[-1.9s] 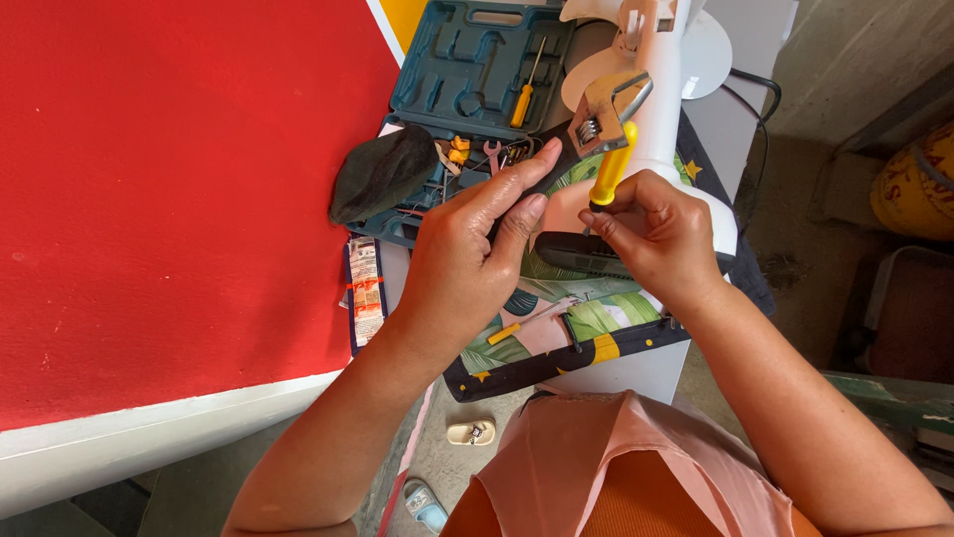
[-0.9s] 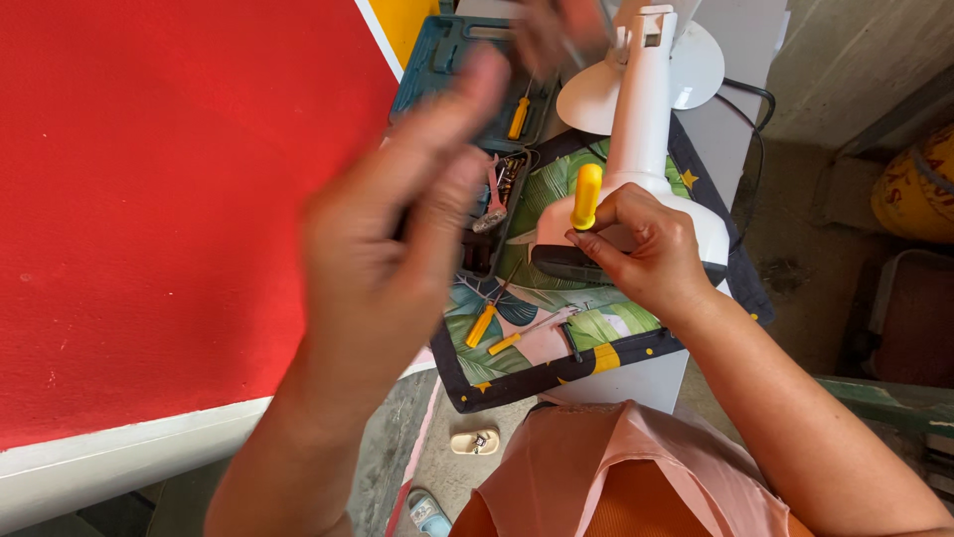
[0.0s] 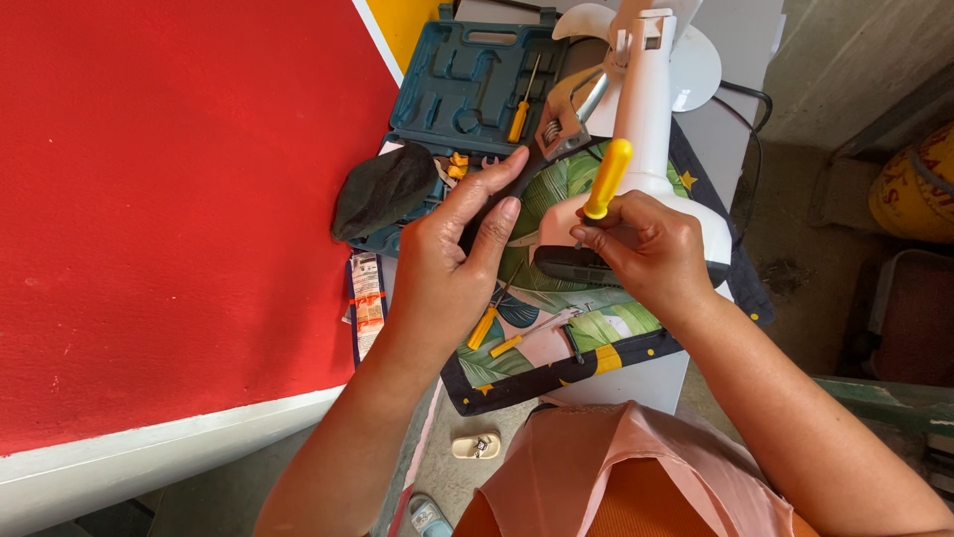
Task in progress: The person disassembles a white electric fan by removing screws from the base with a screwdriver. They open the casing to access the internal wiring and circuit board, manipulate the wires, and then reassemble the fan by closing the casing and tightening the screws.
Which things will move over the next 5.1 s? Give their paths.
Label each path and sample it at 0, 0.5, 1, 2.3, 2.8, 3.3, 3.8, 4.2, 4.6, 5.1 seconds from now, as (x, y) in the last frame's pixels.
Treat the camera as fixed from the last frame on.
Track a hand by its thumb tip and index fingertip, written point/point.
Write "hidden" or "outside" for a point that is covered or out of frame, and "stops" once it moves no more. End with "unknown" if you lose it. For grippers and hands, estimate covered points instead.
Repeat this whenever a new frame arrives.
adjustable wrench with black handle: (534, 164) (543, 166) (560, 161) (593, 111) (586, 127) (546, 150) (551, 130) (558, 117) (550, 92) (427, 37)
large yellow and black flathead screwdriver: (599, 197) (599, 206) (593, 203) (589, 185) (585, 198) (595, 195) (590, 203) (582, 212) (590, 214) (589, 206)
left hand: (519, 206)/(524, 157) (534, 211)/(535, 160) (550, 196)/(553, 149) (617, 174)/(583, 175) (611, 169)/(574, 154) (546, 176)/(545, 127) (538, 164)/(539, 109) (531, 168)/(551, 105) (525, 177)/(548, 116) (486, 138)/(495, 75)

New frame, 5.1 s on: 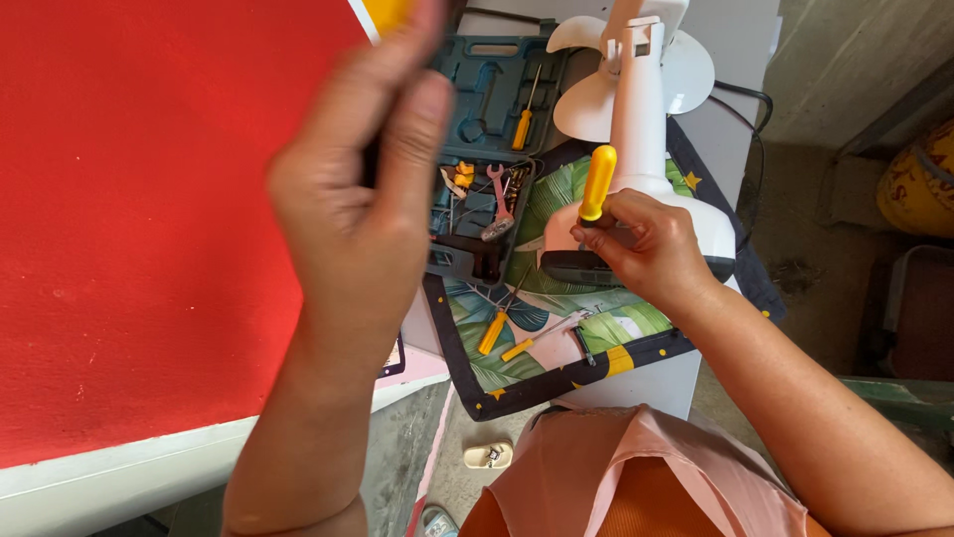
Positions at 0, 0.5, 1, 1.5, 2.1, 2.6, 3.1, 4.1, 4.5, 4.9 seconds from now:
adjustable wrench with black handle: (425, 45) (437, 38) (417, 178) (425, 250) stops
large yellow and black flathead screwdriver: (593, 203) (590, 202) (589, 208) (590, 210) hidden hidden (533, 239) (545, 241) (532, 247) (531, 261)
left hand: (487, 141)/(493, 78) (477, 128)/(479, 75) (429, 208)/(417, 177) (522, 175)/(529, 160) (590, 152)/(602, 197) (571, 143)/(587, 182) (449, 185)/(481, 211) (458, 189)/(495, 221) (440, 202)/(476, 228) (458, 217)/(479, 234)
right hand: (578, 236)/(585, 222) (578, 239)/(586, 225) (581, 246)/(585, 223) (582, 249)/(588, 229) (601, 288)/(604, 201) (596, 291)/(601, 201) (599, 285)/(606, 190) (600, 288)/(606, 195) (600, 288)/(607, 196) (611, 288)/(618, 196)

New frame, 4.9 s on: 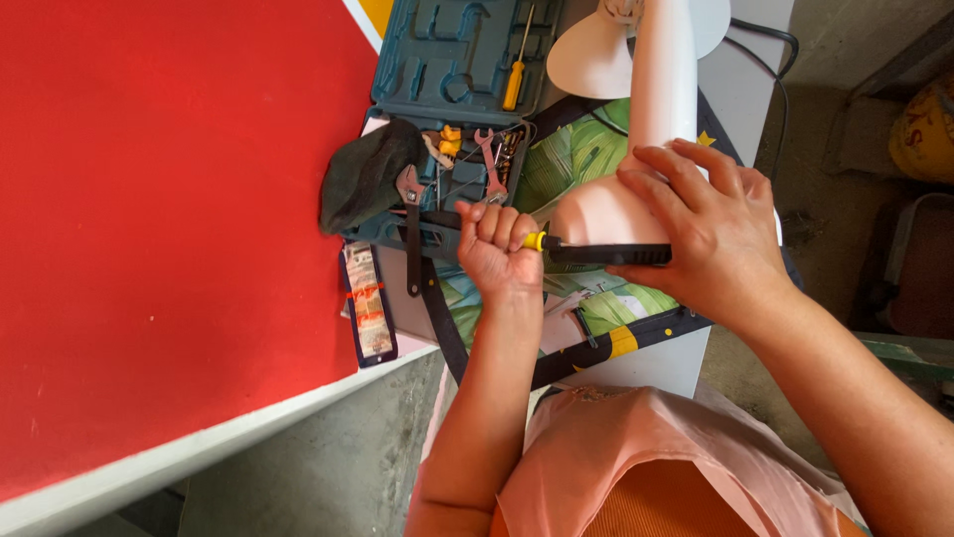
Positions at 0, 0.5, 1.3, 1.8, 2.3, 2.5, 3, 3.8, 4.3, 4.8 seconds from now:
large yellow and black flathead screwdriver: (529, 240) (529, 234) (532, 212) (533, 197) (521, 202) (522, 207) (520, 229) (534, 222) (537, 222) (515, 229)
left hand: (446, 195)/(470, 214) (565, 263)/(525, 235) (584, 242)/(558, 202) (580, 266)/(534, 216) (586, 270)/(548, 239) (582, 269)/(549, 243) (580, 265)/(550, 253) (562, 257)/(545, 253) (573, 244)/(554, 244) (579, 267)/(545, 232)
right hand: (618, 272)/(627, 169) (614, 268)/(624, 166) (608, 272)/(621, 166) (600, 270)/(621, 167) stops

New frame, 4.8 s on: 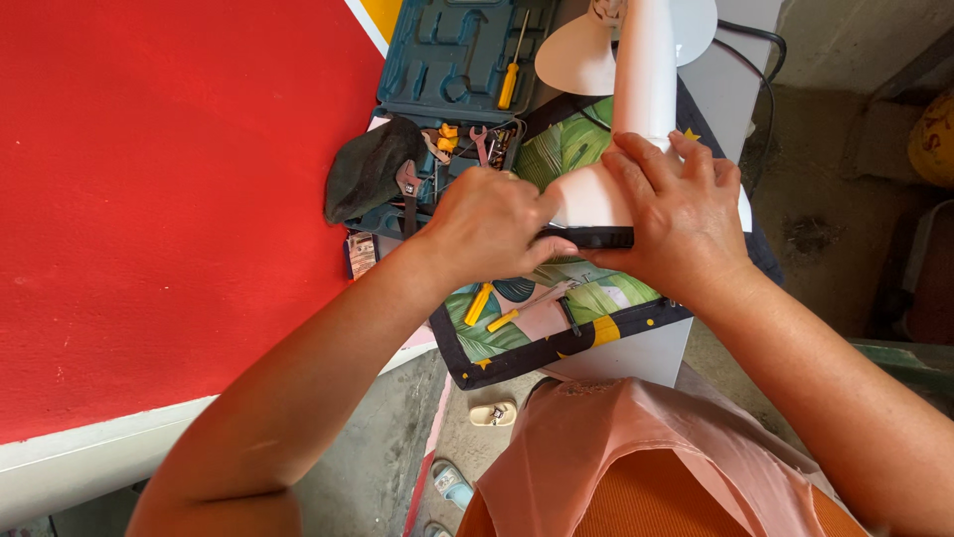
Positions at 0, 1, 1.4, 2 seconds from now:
large yellow and black flathead screwdriver: (507, 212) outside (494, 206) (545, 194)
white electric fan: (644, 98) (662, 84) (628, 89) (635, 95)
left hand: (567, 250)/(536, 216) (435, 104)/(400, 85) (527, 225)/(537, 198) (578, 209)/(597, 204)
right hand: (588, 260)/(614, 156) (590, 246)/(611, 145) (617, 236)/(622, 160) (615, 251)/(657, 165)

